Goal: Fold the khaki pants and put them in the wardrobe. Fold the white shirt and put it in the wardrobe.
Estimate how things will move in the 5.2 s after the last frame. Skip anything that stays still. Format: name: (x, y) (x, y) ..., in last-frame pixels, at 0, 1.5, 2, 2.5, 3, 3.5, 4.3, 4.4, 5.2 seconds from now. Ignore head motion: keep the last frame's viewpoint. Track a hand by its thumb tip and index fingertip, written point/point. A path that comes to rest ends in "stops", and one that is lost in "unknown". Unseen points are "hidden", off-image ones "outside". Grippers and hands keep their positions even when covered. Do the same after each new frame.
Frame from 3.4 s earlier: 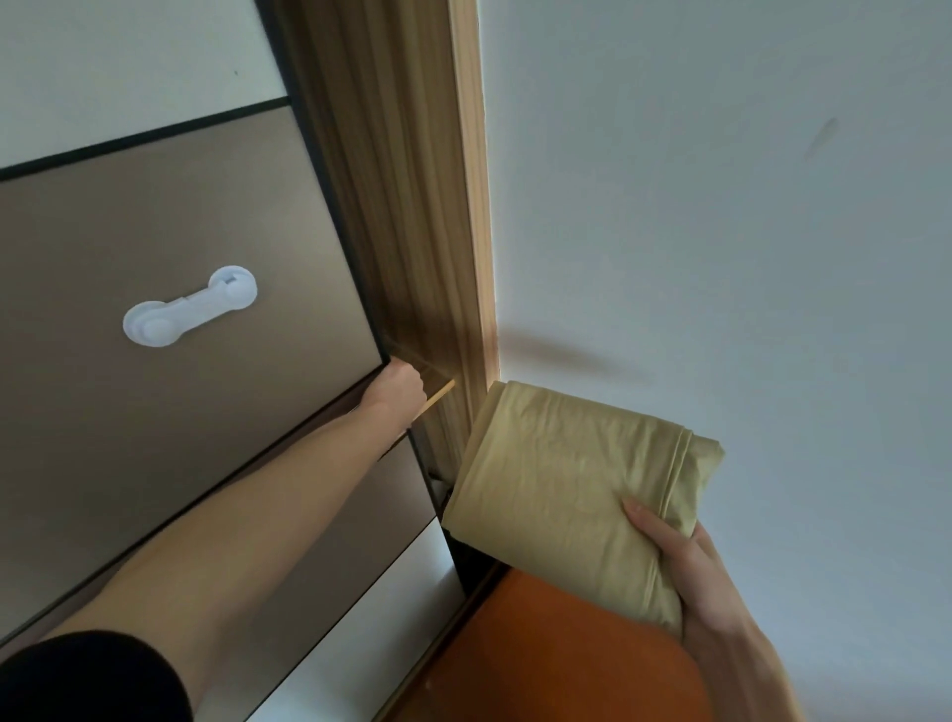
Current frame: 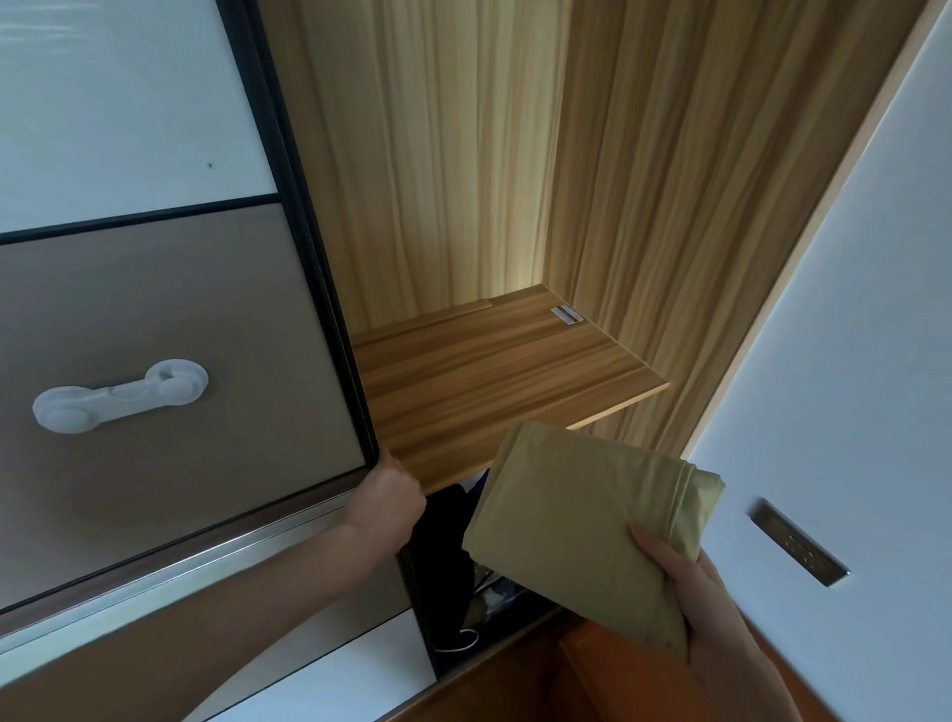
folded khaki pants: (588, 529) (530, 467) (521, 434) (501, 411) (495, 404) (497, 400) (482, 387) (482, 387) hidden
brown and white sliding wardrobe door: (178, 402) (216, 380) (232, 397) (232, 397) (232, 397) (232, 397) (232, 397) (232, 397) hidden
left hand: (401, 496)/(391, 477) (343, 508)/(346, 514) (479, 446)/(482, 465) (464, 422)/(439, 429) (454, 423)/(426, 417) (479, 423)/(456, 412) (529, 434)/(521, 400) (561, 452)/(556, 414) outside
right hand: (632, 531)/(636, 518) (565, 459)/(567, 449) (548, 417)/(545, 417) (529, 382)/(534, 385) (522, 384)/(527, 377) (510, 413)/(504, 393) (628, 460)/(661, 435) (666, 493)/(709, 465) unknown

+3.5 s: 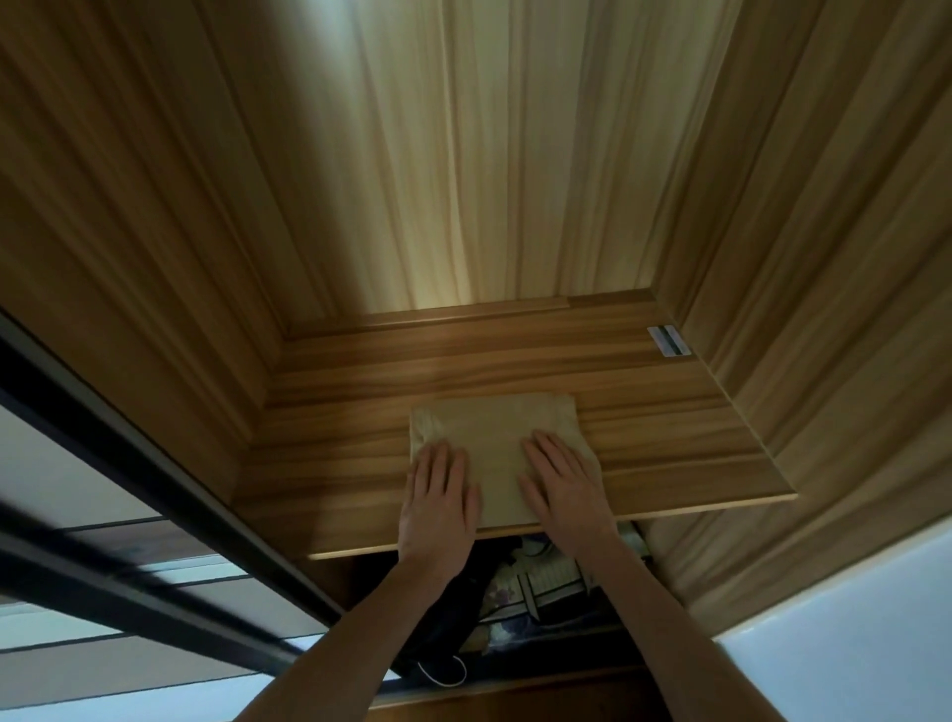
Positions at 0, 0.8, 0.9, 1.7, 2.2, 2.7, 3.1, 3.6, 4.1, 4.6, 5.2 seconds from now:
folded khaki pants: (501, 459) (416, 478) (416, 478) hidden hidden hidden hidden hidden hidden hidden hidden
left hand: (471, 481)/(455, 450) (461, 587)/(482, 510) (492, 654)/(520, 565) unknown
right hand: (524, 475)/(528, 442) outside/(709, 695) outside unknown

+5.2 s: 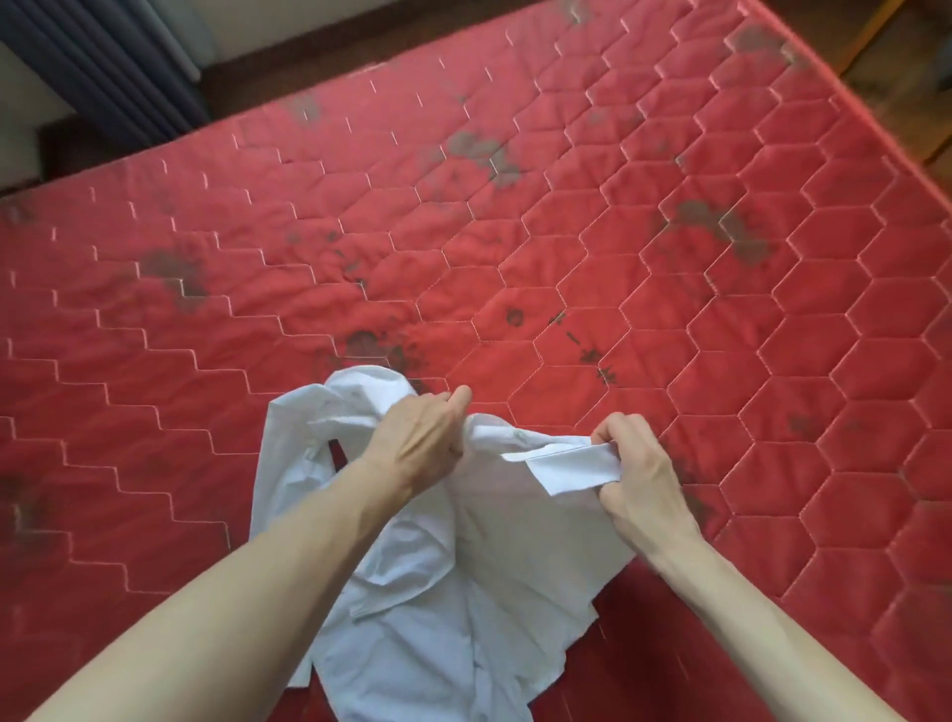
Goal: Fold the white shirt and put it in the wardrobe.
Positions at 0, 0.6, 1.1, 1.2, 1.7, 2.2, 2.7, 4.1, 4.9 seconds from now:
white long-sleeved shirt: (446, 551) outside hidden hidden hidden hidden hidden hidden outside

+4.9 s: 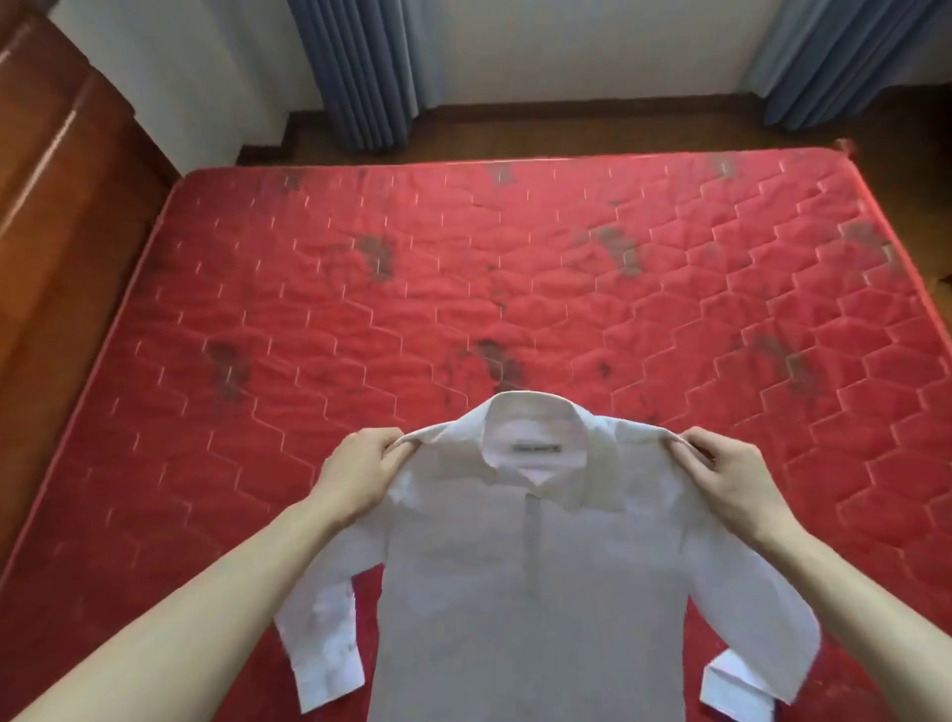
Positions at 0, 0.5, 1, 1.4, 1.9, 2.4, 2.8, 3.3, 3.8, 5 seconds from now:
white long-sleeved shirt: (533, 595) (513, 506) (521, 532) (518, 541) (538, 524) (546, 521) (559, 519) (530, 518) (544, 522) (519, 543)
left hand: (412, 438)/(383, 469) (427, 367)/(419, 381) (540, 458)/(548, 429) (575, 479)/(574, 445) (633, 483)/(625, 447) (663, 498)/(655, 453) (670, 491)/(682, 449) (706, 506)/(698, 456) (734, 522)/(738, 481) (469, 446)/(483, 455)
right hand: (670, 446)/(682, 472) (592, 361)/(610, 371) (654, 454)/(664, 432) (718, 540)/(735, 530) (794, 476)/(806, 481) (833, 487)/(860, 508) (857, 509)/(864, 513) (926, 513)/(937, 504) (918, 548)/(924, 558) (509, 434)/(508, 426)

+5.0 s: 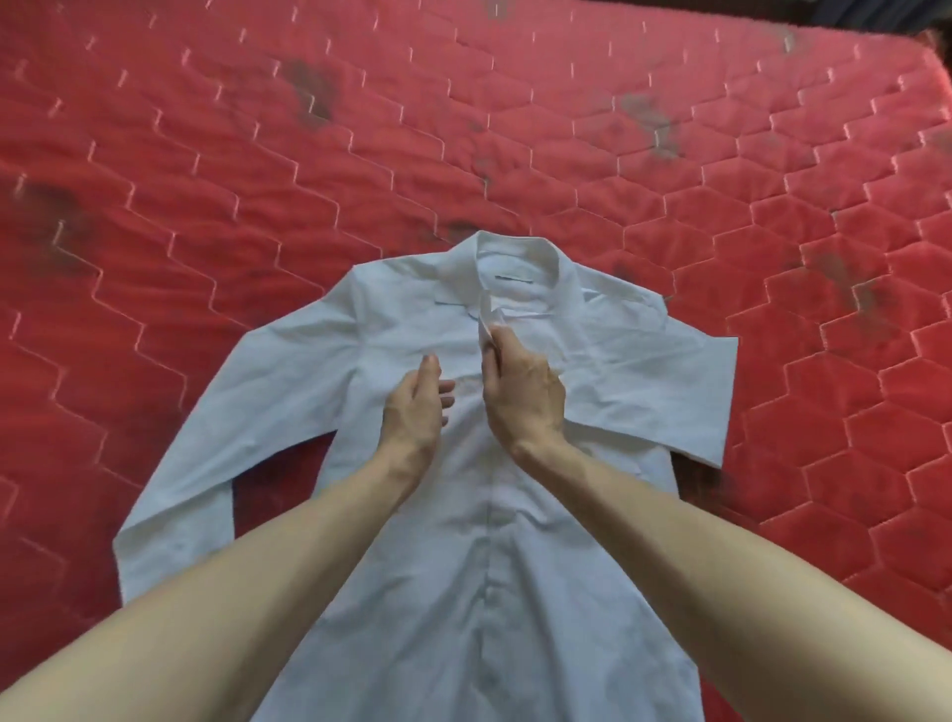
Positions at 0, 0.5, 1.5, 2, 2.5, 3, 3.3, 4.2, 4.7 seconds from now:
white long-sleeved shirt: (494, 506) (495, 525) (492, 530) (494, 506) (464, 501) (439, 510) (435, 507) (395, 514) (434, 507)
left hand: (427, 355)/(449, 373) (378, 330)/(396, 341) (296, 359)/(286, 359) (236, 394)/(245, 380) (180, 358)/(165, 373) (56, 453)/(28, 438) outside (40, 374)/(55, 383) (180, 340)/(199, 326)
right hand: (493, 340)/(491, 332) (425, 395)/(425, 357) (438, 419)/(439, 374) (394, 378)/(401, 339) (382, 386)/(404, 352) (398, 398)/(336, 349) (391, 403)/(339, 352) outside (312, 226)/(294, 213)

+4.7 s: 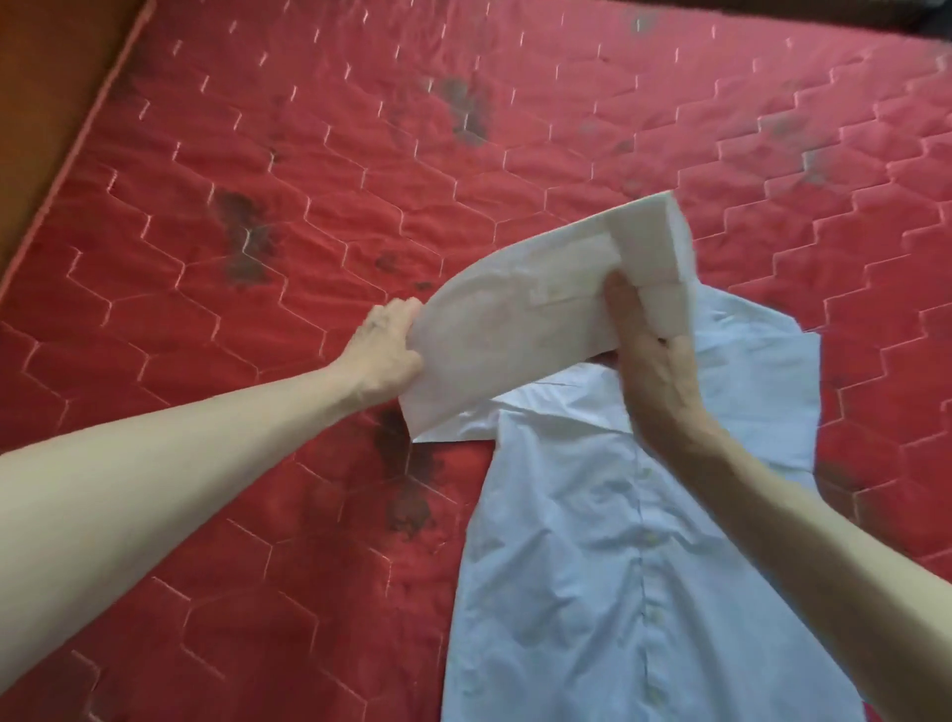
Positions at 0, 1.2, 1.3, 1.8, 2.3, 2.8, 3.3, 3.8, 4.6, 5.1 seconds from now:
white long-sleeved shirt: (643, 529) (633, 503) (631, 505) (630, 507) (629, 502) (627, 501) (613, 512) (613, 512) (624, 516) (632, 486)
left hand: (405, 357)/(422, 345) (526, 319)/(519, 301) (552, 356)/(544, 327) (491, 348)/(445, 323) (479, 298)/(469, 298) (565, 389)/(558, 344) (581, 565)/(578, 511) outside/(575, 684) outside/(526, 682) (499, 611)/(533, 609)
right hand: (613, 276)/(602, 264) (772, 394)/(799, 359) (723, 409)/(726, 363) (709, 402)/(737, 364) (709, 399)/(738, 360) (731, 401)/(751, 369) (745, 556)/(765, 515) outside/(710, 665) outside (850, 685)/(840, 676)

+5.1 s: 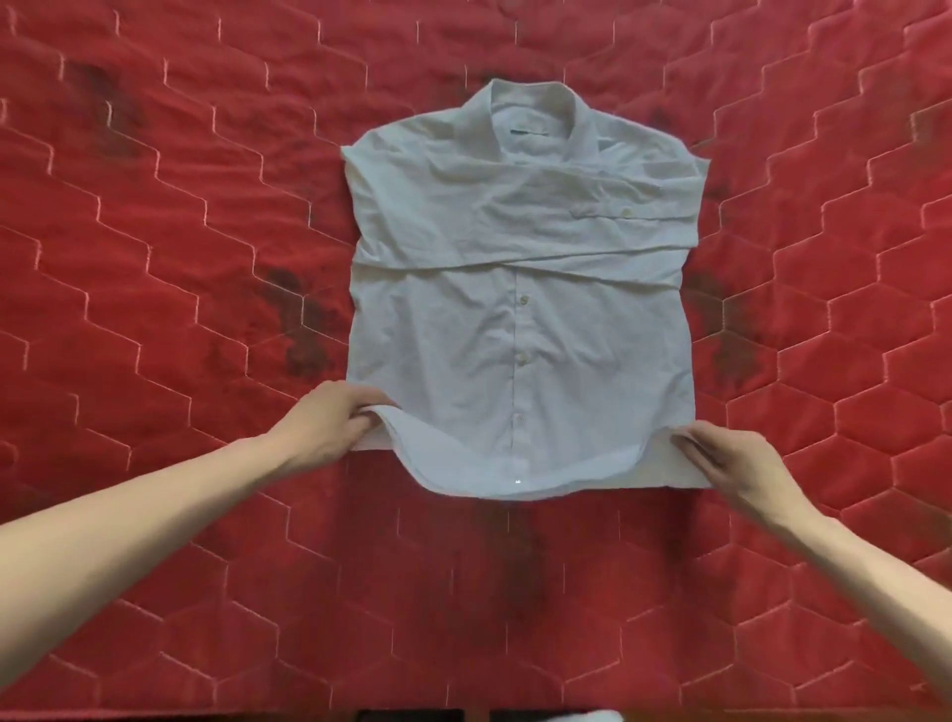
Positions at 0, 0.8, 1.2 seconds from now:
white long-sleeved shirt: (521, 320) (518, 278) (518, 280)
left hand: (370, 414)/(403, 412) (339, 261)/(341, 277) (438, 248)/(434, 228)
right hand: (681, 446)/(675, 441) (685, 246)/(686, 257) (597, 255)/(596, 227)

